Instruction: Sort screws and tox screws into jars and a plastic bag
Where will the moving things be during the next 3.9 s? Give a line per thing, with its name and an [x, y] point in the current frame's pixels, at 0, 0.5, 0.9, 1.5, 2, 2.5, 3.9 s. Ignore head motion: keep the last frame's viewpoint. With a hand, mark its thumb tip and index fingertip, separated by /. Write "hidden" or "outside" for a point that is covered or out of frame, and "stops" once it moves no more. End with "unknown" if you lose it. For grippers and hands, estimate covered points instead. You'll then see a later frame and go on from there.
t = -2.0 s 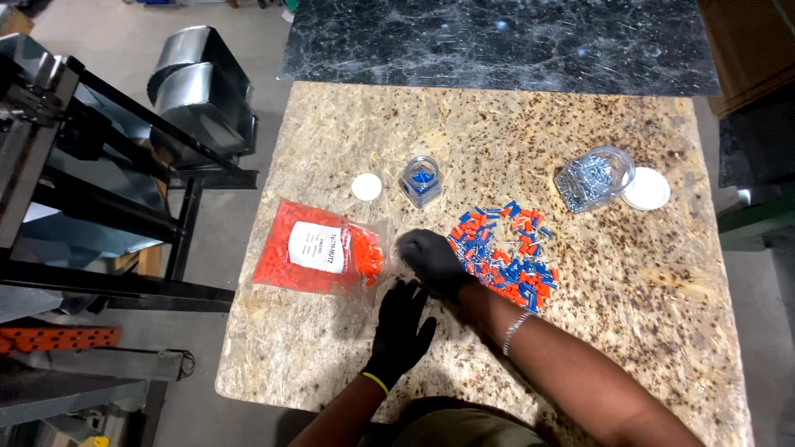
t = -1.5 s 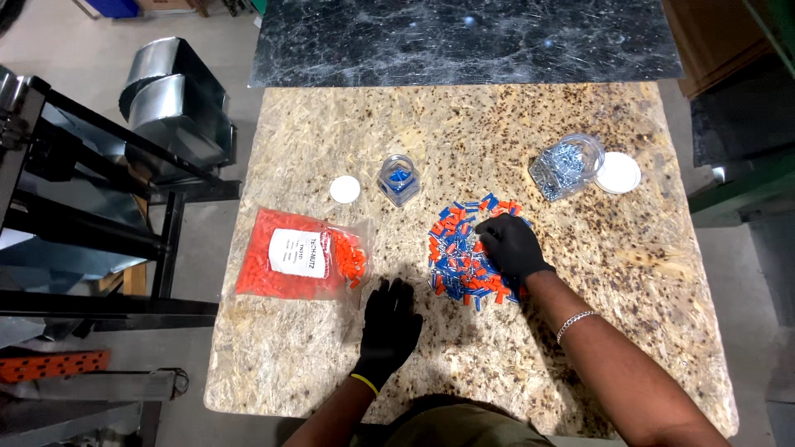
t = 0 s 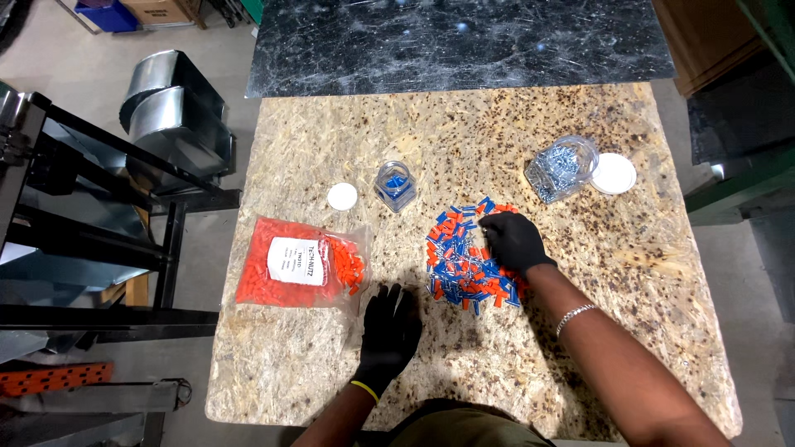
silver screw: hidden [479, 238] [491, 227] [583, 147] hidden hidden hidden
right hand: [488, 230]/[480, 226] [489, 240]/[481, 233] [498, 225]/[487, 227] [581, 148]/[579, 146] [545, 177]/[542, 175] [488, 221]/[488, 217] [458, 230]/[453, 232]

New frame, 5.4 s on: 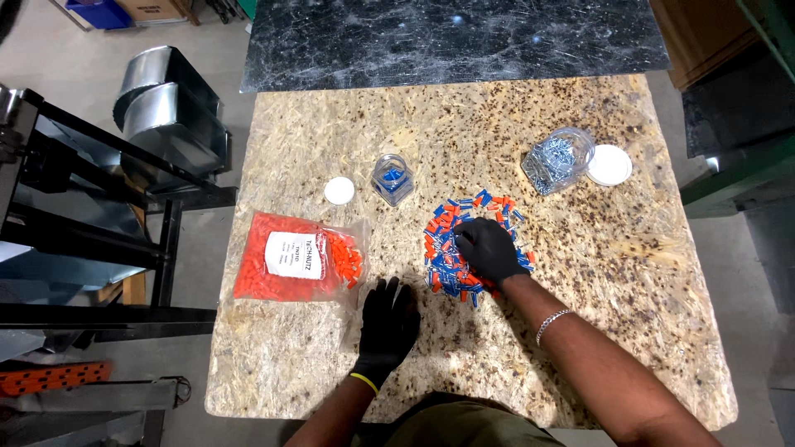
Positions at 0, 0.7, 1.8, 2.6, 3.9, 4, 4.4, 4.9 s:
right hand: [458, 236]/[461, 240] [458, 236]/[467, 249] [489, 220]/[488, 217] [578, 148]/[574, 137] [466, 221]/[467, 215] [465, 222]/[468, 218] [475, 221]/[480, 227] [474, 204]/[472, 221]

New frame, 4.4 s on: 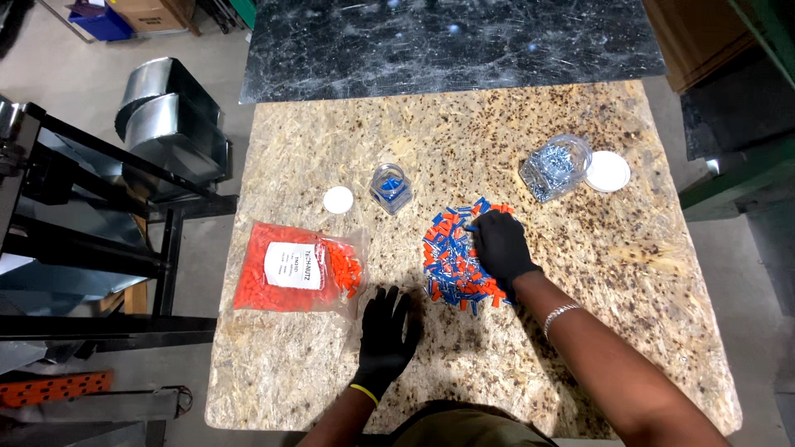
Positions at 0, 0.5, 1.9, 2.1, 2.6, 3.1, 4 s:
orange wall plug: hidden hidden hidden hidden hidden [465, 220] [417, 247]
right hand: [474, 229]/[479, 235] [472, 213]/[470, 229] [472, 228]/[470, 229] [462, 227]/[459, 220] [452, 222]/[450, 212] [464, 224]/[463, 223] [417, 249]/[417, 246]

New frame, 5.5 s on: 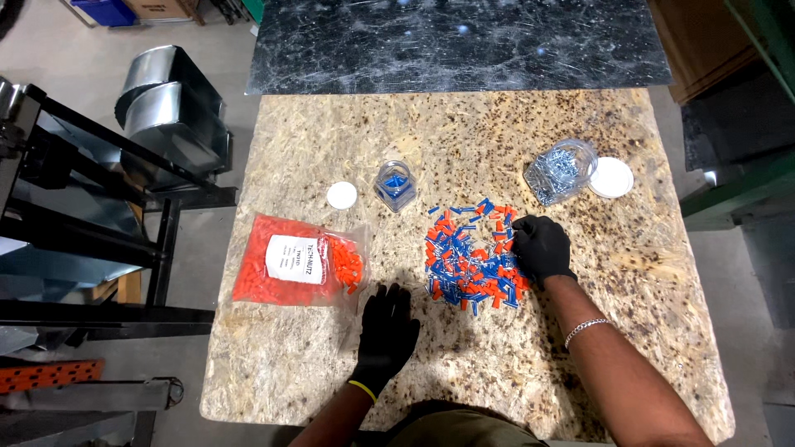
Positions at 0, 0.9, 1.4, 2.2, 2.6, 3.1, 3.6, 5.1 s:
silver screw: hidden [510, 224] [498, 225] [599, 175] hidden hidden hidden hidden
right hand: [519, 234]/[515, 226] [517, 224]/[515, 225] [510, 222]/[502, 225] [582, 167]/[580, 155] [482, 245]/[476, 245] [459, 273]/[456, 251] [424, 253]/[423, 218] [470, 260]/[468, 251]

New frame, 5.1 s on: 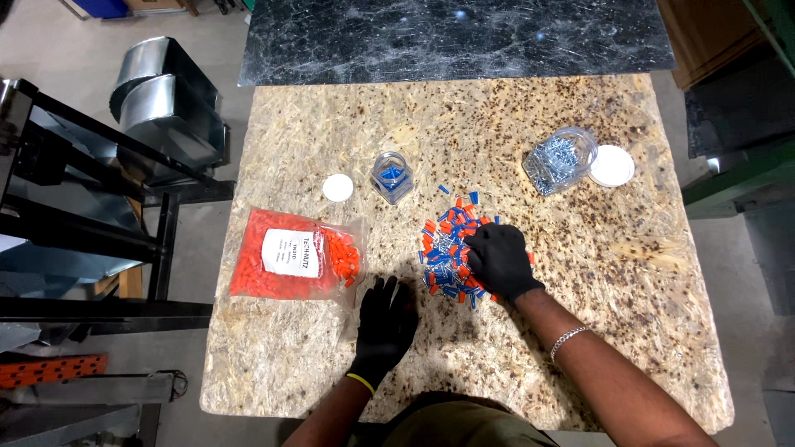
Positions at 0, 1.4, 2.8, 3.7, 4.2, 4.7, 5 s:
right hand: [466, 251]/[464, 243] [582, 144]/[581, 138] [440, 194]/[448, 190] [442, 191]/[445, 203] [413, 150]/[416, 164] [480, 195]/[481, 215] [464, 196]/[468, 201]

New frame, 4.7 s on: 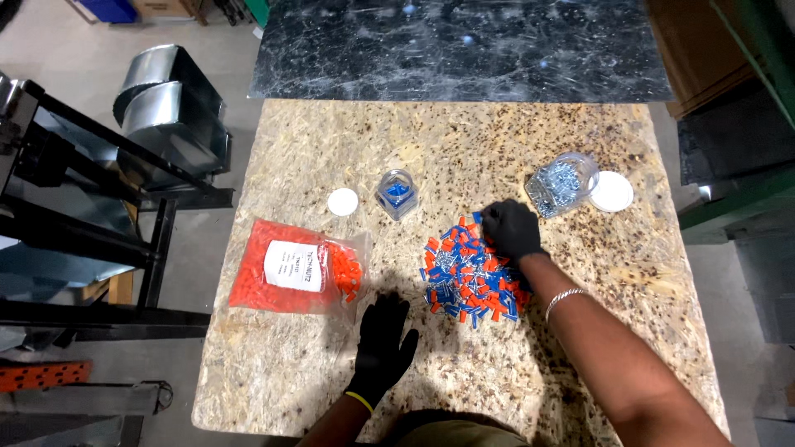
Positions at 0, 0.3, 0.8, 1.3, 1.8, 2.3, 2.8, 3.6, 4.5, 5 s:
blue wall plug: hidden hidden hidden hidden [477, 216] [477, 216] [477, 216] hidden [458, 216] hidden
right hand: [486, 216]/[486, 235] [469, 216]/[472, 220] [461, 215]/[466, 217] [477, 235]/[469, 226] [571, 189]/[559, 201] [595, 171]/[593, 184] [486, 226]/[489, 227] [480, 231]/[482, 226] [462, 217]/[469, 231] [396, 184]/[403, 178]

